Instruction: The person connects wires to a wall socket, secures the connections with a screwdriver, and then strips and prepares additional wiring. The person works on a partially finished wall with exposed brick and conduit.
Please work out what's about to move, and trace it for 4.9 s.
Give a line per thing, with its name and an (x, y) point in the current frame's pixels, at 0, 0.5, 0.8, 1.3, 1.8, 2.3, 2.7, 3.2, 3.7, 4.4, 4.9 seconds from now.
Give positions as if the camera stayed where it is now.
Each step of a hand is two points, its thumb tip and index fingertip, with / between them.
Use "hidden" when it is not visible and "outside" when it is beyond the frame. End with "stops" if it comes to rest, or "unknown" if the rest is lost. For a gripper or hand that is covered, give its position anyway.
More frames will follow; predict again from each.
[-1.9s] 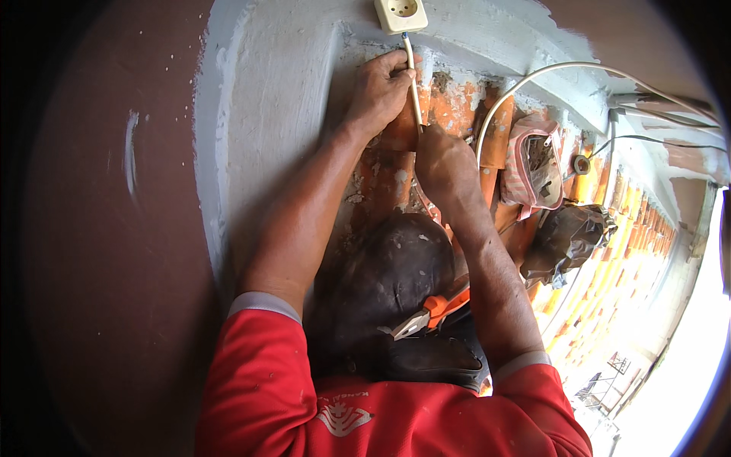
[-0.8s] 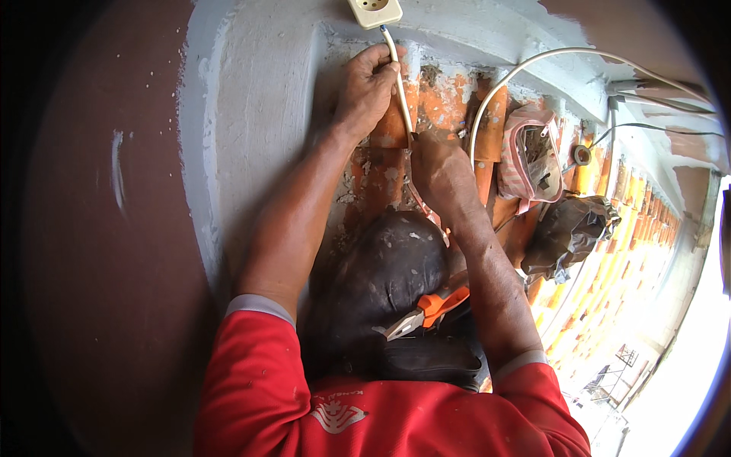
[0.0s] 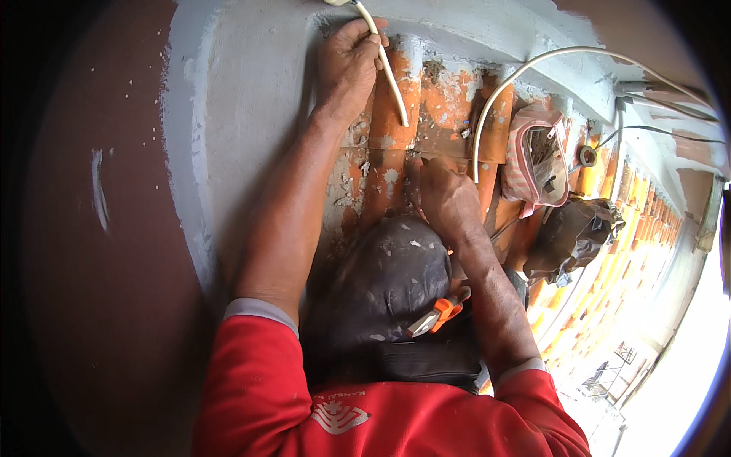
cream socket with short white cable: (338, 2) outside outside outside outside (340, 3) (342, 1) outside (422, 67) (424, 142) (425, 148)
orange and yellow utility knife: hidden hidden hidden hidden hidden hidden hidden (441, 171) (477, 279) (474, 308) (464, 316)
left hand: (378, 36)/(388, 25) (391, 47)/(392, 35) (400, 71)/(399, 58) (399, 71)/(403, 58) (399, 70)/(403, 58) (398, 69)/(402, 57) (397, 69)/(401, 56) (406, 88)/(409, 66) (453, 215)/(439, 146) (457, 253)/(447, 260) (441, 261)/(440, 262)
right hand: (422, 171)/(427, 176) (407, 134)/(413, 138) (406, 136)/(413, 137) (410, 134)/(416, 138) (404, 140)/(415, 140) (412, 139)/(417, 147) (410, 145)/(414, 149) (416, 144)/(419, 143) (462, 240)/(451, 229) (463, 272)/(453, 275) (464, 273)/(452, 281)

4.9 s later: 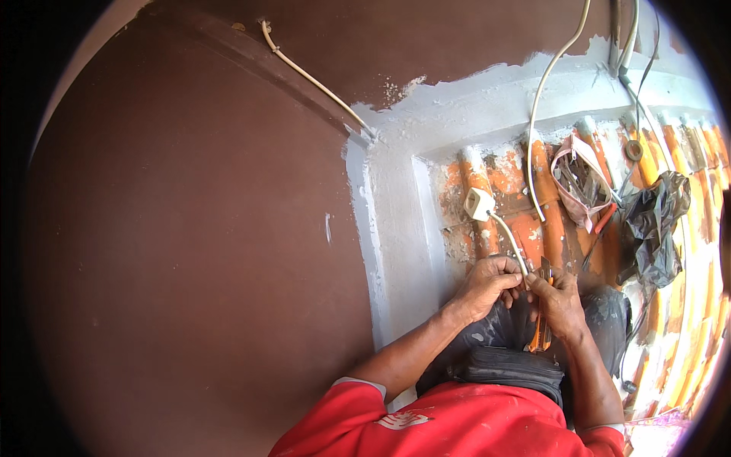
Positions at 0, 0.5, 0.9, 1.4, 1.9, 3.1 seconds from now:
cream socket with short white cable: (479, 205) (494, 204) (499, 202) (511, 211) (518, 200) (521, 202)
orange and yellow utility knife: (544, 314) (540, 310) (542, 310) (544, 314) (546, 310) (537, 297)
left hand: (521, 276)/(521, 278) (513, 278)/(516, 278) (519, 274)/(516, 277) (523, 279)/(520, 285) (521, 287)/(524, 286) (511, 280)/(509, 291)
right hand: (531, 275)/(527, 285) (528, 283)/(526, 298) (521, 296)/(522, 303) (526, 291)/(520, 302) (537, 277)/(528, 289) (520, 289)/(516, 299)

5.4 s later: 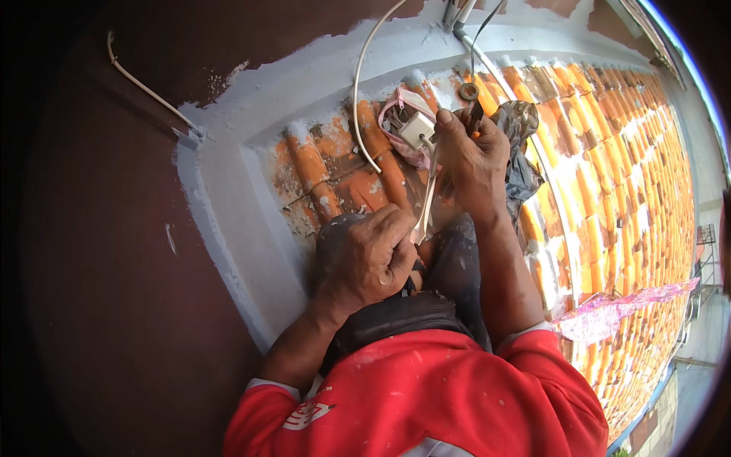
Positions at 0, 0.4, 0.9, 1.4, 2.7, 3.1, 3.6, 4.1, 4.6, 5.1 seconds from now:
cream socket with short white cable: (417, 130) (432, 156) (369, 133) (384, 115) (370, 162) (364, 180) (374, 178) (405, 177) (302, 191) (357, 191)
orange and yellow utility knife: (472, 119) (466, 112) (427, 128) (417, 159) (427, 153) (421, 163) (416, 177) (437, 171) (455, 177) (415, 173)
strip of white cable sheath: (426, 208) (418, 207) (410, 222) hidden (353, 207) (354, 221) (365, 235) (390, 217) (413, 162) (408, 151)
left hand: (405, 228)/(407, 230) (391, 224)/(399, 211) (397, 180)/(401, 172) (373, 174)/(371, 171) (353, 147)/(357, 156) (353, 158)/(364, 164) (362, 165)/(370, 171) (373, 199)/(364, 184) (378, 162)/(379, 154) (371, 170)/(381, 180)
right hand: (437, 120)/(437, 137) (428, 114)/(430, 128) (387, 135)/(400, 142) (373, 162)/(392, 165) (384, 141)/(390, 150) (380, 166)/(389, 169) (383, 177)/(391, 177) (409, 146)/(413, 157) (411, 165)/(416, 172) (402, 190)/(396, 181)

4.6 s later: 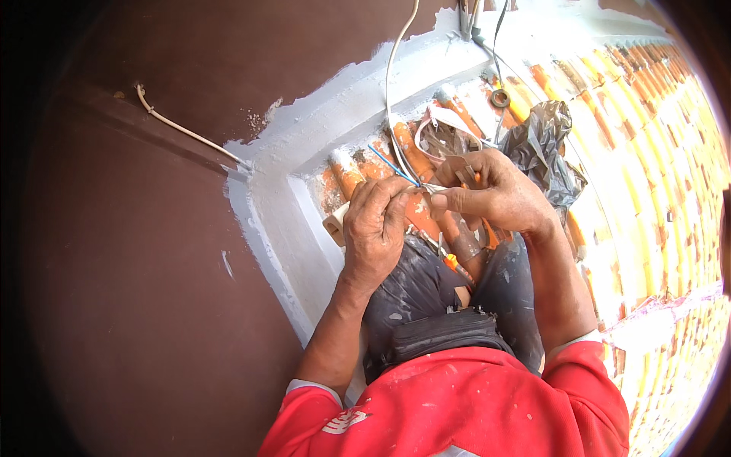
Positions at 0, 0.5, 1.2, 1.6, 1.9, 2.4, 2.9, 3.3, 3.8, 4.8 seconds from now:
cream socket with short white cable: (337, 225) (391, 221) (392, 258) (404, 261) (408, 260) (395, 242) (334, 198) (381, 189) (411, 262) (411, 247)
orange and yellow utility knife: (480, 200) (430, 217) (520, 219) (445, 221) (440, 220) (475, 201) (444, 218) (493, 200) (492, 206) (454, 156)
strip of white cable sheath: (436, 190) (434, 178) (431, 165) (431, 170) (436, 173) (434, 165) (443, 155) (366, 97) stops
left hand: (406, 192)/(406, 184) (400, 200)/(414, 207) (380, 180)/(404, 200) (401, 200)/(414, 204) (406, 205)/(420, 208) (392, 199)/(406, 203) (416, 197)/(410, 197) (400, 181)/(402, 176) (426, 201)/(430, 178) (405, 190)/(413, 196)
right hand: (433, 194)/(444, 198) (432, 217)/(426, 208) (506, 223)/(513, 218) (441, 230)/(453, 221) (440, 224)/(450, 216) (475, 207)/(480, 202) (444, 218)/(457, 215) (482, 207)/(483, 205) (421, 187)/(434, 176) (415, 156)/(423, 164)

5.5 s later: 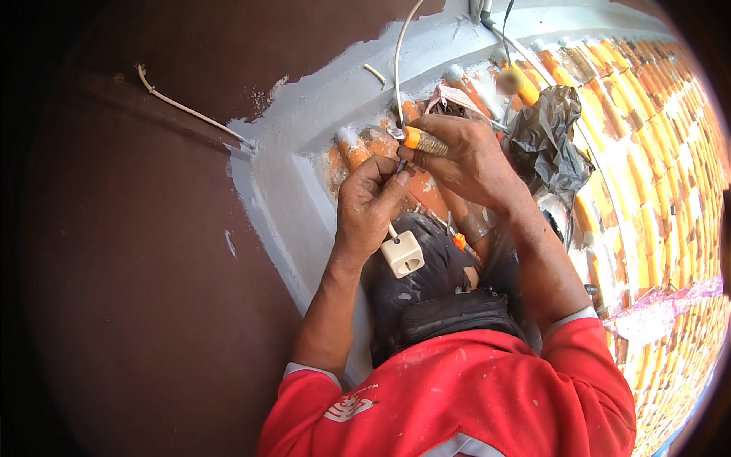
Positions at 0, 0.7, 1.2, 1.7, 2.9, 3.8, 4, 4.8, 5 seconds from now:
cream socket with short white cable: (402, 254) (388, 263) (378, 245) (374, 237) (377, 229) (377, 227) (377, 226) (383, 230) (382, 230)
orange and yellow utility knife: (423, 141) (447, 149) (421, 182) (394, 197) stops
orange-handled pliers: (459, 241) (459, 241) (459, 241) (447, 227) (444, 180) (437, 218) (402, 206) (368, 190) (366, 189)
left hand: (403, 166)/(411, 167) (339, 177)/(349, 192) (338, 188)/(349, 186) (324, 178)/(335, 178) (326, 179)/(335, 178) (341, 181)/(352, 183) (337, 182)/(348, 183) (346, 188)/(357, 187) (346, 189)/(354, 190)
right hand: (410, 147)/(416, 132) (442, 148)/(452, 136) (427, 188)/(423, 179) (463, 240)/(467, 236) (453, 196)/(444, 197) (457, 220)/(436, 222) (421, 239)/(424, 223) (404, 213)/(403, 185) (400, 212)/(404, 192)

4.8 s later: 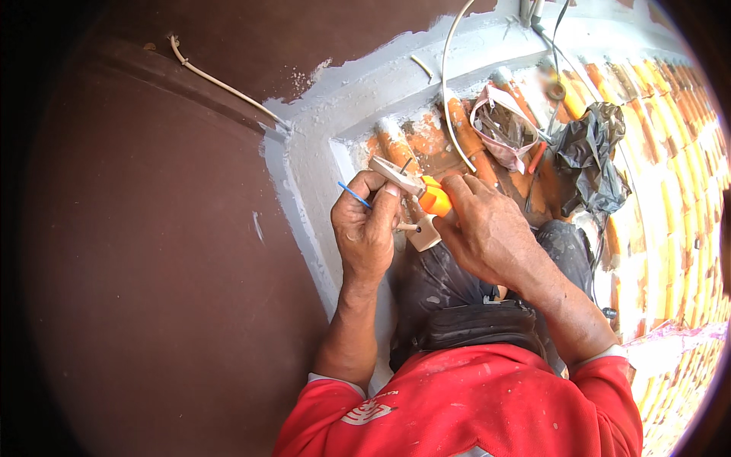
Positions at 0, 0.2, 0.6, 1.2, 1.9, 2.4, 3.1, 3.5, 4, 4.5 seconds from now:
cream socket with short white cable: (425, 233) (423, 233) (419, 238) (421, 239) (430, 239) (441, 232) (420, 233) (417, 231) (408, 218) (403, 206)
orange-handled pliers: (433, 198) (432, 198) (432, 196) (434, 193) (452, 181) (485, 131) (494, 161) (458, 186) (452, 191) (448, 189)
left hand: (391, 185)/(402, 186) (389, 186)/(399, 188) (393, 185)/(395, 183) (398, 181)/(397, 185) (416, 187)/(389, 203) (430, 191)/(430, 165) (412, 173)/(413, 174) (420, 173)/(415, 171) (411, 184)/(411, 176) (408, 182)/(410, 171)
right hand: (447, 218)/(448, 189) (443, 217)/(449, 195) (447, 214)/(451, 195) (444, 209)/(449, 188) (448, 200)/(455, 184) (438, 182)/(461, 143) (483, 182)/(490, 170) (460, 203)/(470, 180) (459, 204)/(468, 184) (453, 203)/(461, 177)

